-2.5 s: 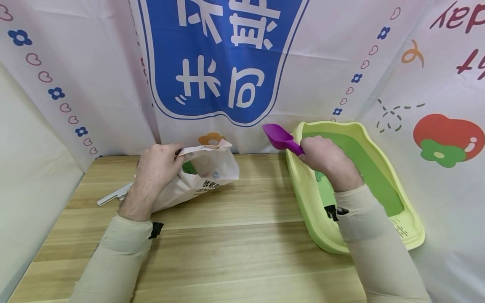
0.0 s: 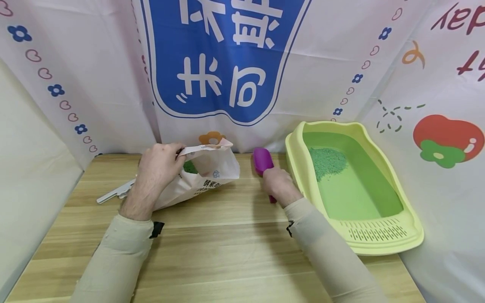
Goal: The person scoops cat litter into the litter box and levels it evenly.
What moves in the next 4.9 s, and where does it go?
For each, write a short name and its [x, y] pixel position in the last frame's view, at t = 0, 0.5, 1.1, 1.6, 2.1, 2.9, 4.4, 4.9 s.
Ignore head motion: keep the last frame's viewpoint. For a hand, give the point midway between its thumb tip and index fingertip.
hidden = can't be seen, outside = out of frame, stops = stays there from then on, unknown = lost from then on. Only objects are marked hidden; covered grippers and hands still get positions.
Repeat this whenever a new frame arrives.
white cat litter bag: [197, 174] [197, 174] [197, 174] [195, 175] [198, 177] [198, 176] [204, 166] [208, 165]
left hand: [178, 152] [177, 151] [177, 150] [174, 149] [175, 146] [173, 143] [165, 136] [170, 155]
right hand: [264, 188] [263, 189] [248, 167] [237, 155] [234, 155] [221, 166] [234, 141] [238, 138]

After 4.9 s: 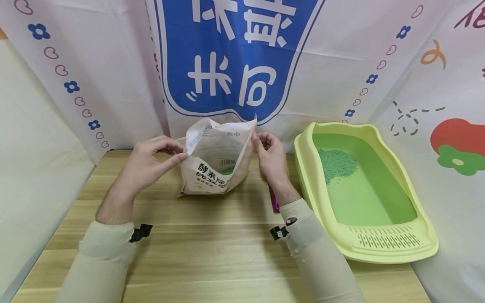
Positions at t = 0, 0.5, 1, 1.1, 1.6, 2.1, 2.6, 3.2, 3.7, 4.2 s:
left hand: [178, 153] [166, 145] [155, 141] [155, 141] [159, 139] [162, 142] [173, 143] [182, 152] [179, 148] [161, 146]
right hand: [246, 137] [254, 136] [260, 138] [261, 138] [262, 137] [247, 147] stops

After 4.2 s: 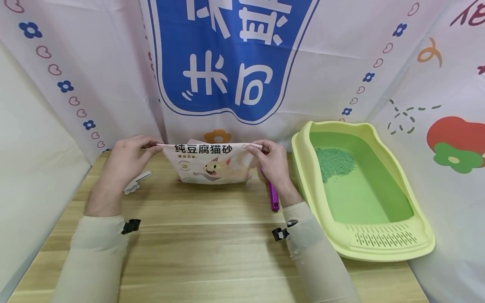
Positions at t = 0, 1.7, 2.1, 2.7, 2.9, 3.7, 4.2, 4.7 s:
white sealing clip: [133, 183] [133, 183] [134, 181] [133, 182] [133, 182] [133, 177] [130, 173] [135, 153]
left hand: [157, 146] [129, 183] [127, 182] [128, 184] [128, 185] [131, 177] [131, 166] [136, 150]

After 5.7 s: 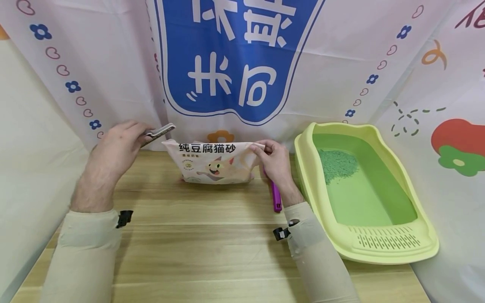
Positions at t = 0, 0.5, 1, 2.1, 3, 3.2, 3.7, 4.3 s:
white cat litter bag: [216, 162] [216, 162] [216, 163] [217, 164] [217, 168] [218, 171] [219, 168] [222, 177]
white sealing clip: [155, 135] [169, 135] [186, 138] [204, 149] [209, 156] [209, 161] [207, 157] [203, 187]
left hand: [147, 134] [162, 133] [174, 137] [191, 143] [200, 157] [198, 164] [197, 158] [194, 189]
right hand: [245, 146] [245, 147] [245, 146] [244, 146] [243, 156] [239, 162] [236, 157] [235, 170]

